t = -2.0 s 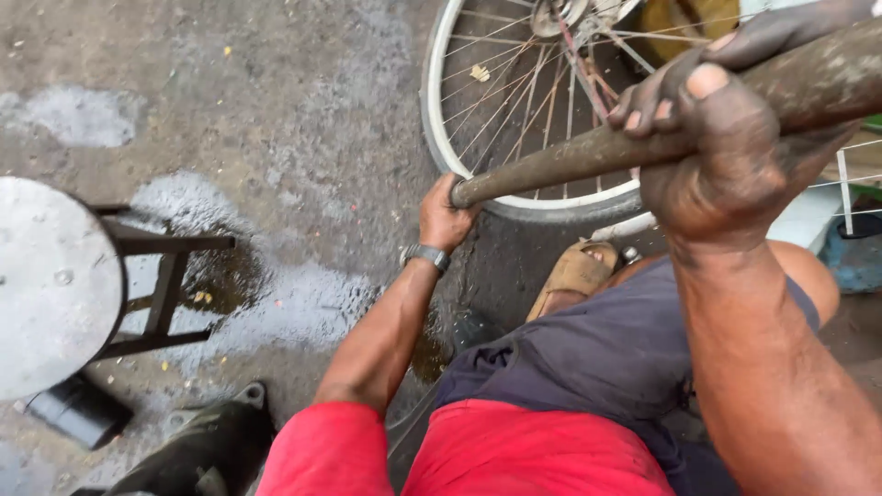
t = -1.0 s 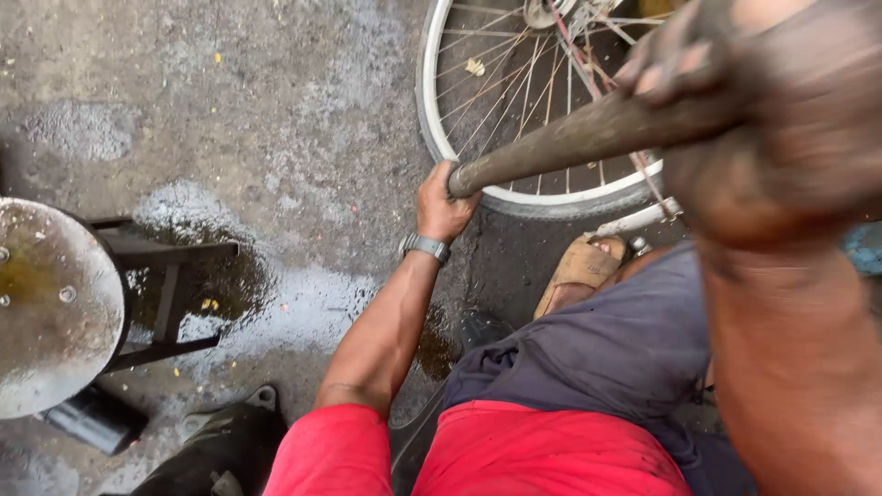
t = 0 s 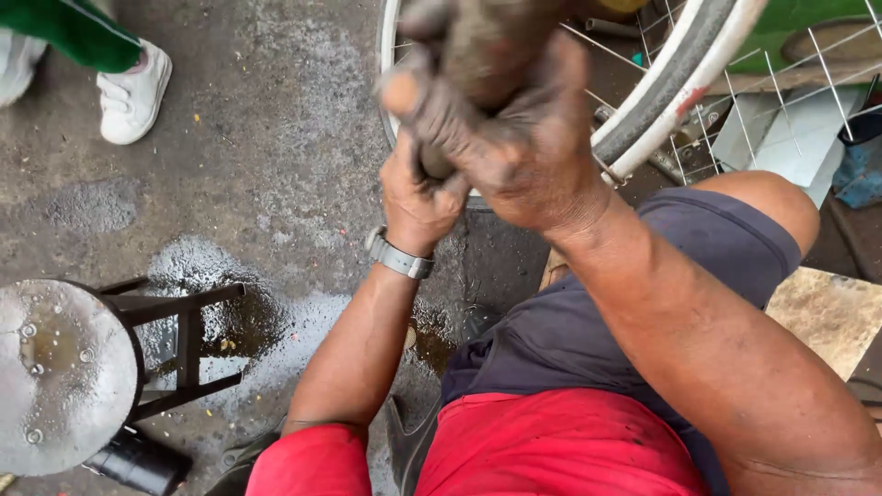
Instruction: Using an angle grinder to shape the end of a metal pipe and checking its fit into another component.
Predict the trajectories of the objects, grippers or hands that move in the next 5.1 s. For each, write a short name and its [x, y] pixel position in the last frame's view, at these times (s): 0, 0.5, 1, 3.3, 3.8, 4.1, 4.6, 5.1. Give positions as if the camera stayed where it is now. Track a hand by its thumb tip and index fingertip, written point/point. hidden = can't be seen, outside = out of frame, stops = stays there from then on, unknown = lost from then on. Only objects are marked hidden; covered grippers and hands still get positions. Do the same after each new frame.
long rusty metal pipe with grey sleeve end: [471, 83] [292, 181] [242, 177] [358, 23] [390, 40] [385, 43] [385, 51] [387, 75]
left hand: [467, 162]/[436, 129] [231, 137]/[230, 156] [166, 161]/[154, 136] [392, 88]/[358, 69] [413, 107]/[385, 88] [401, 104]/[374, 86] [420, 110]/[384, 104] [423, 120]/[391, 114]
right hand: [398, 88]/[411, 35] [736, 247]/[737, 246] [587, 275]/[583, 285] unknown

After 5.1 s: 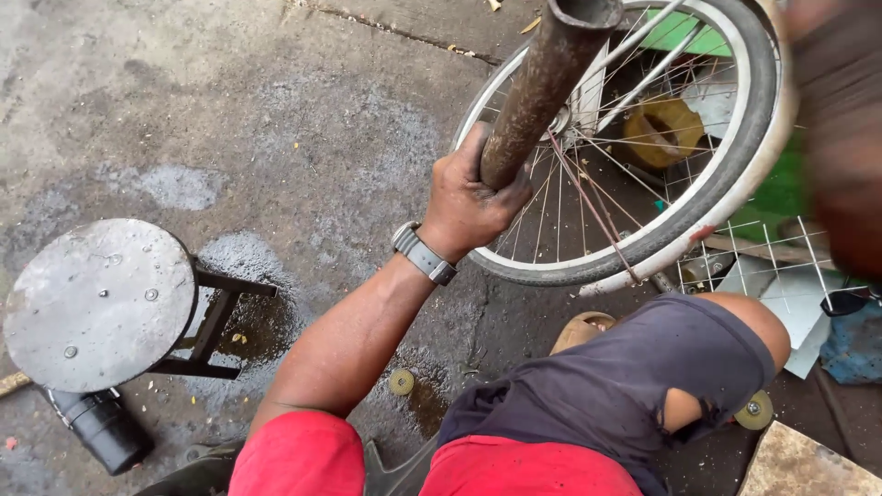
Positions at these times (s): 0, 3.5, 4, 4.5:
long rusty metal pipe with grey sleeve end: [515, 138] [390, 264] [383, 261] [377, 228]
left hand: [528, 172]/[508, 162] [392, 290]/[392, 300] [387, 285]/[389, 296] [395, 202]/[399, 199]

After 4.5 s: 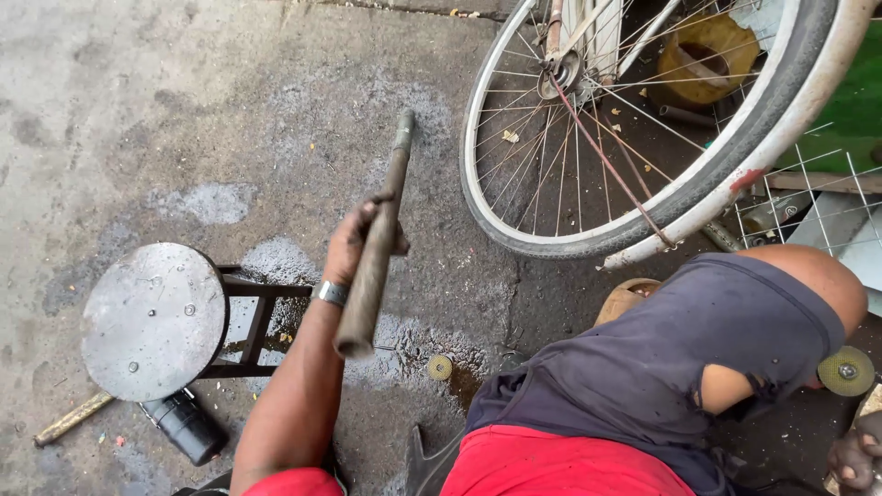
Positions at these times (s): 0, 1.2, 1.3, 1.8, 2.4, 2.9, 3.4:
long rusty metal pipe with grey sleeve end: [382, 231] [392, 106] [409, 94] [459, 72] [507, 98] [503, 94] [457, 78]
metal ball-peen hammer: hidden outside outside [770, 139] outside outside [844, 47]
left hand: [394, 203]/[402, 197] [430, 113]/[403, 89] [458, 100]/[430, 91] [488, 110]/[462, 120] [515, 138]/[493, 132] [512, 133]/[493, 135] [499, 106]/[473, 101]
right hand: [874, 447]/[880, 449] outside outside [721, 216]/[844, 30] [649, 34]/outside [665, 64]/outside [780, 181]/outside

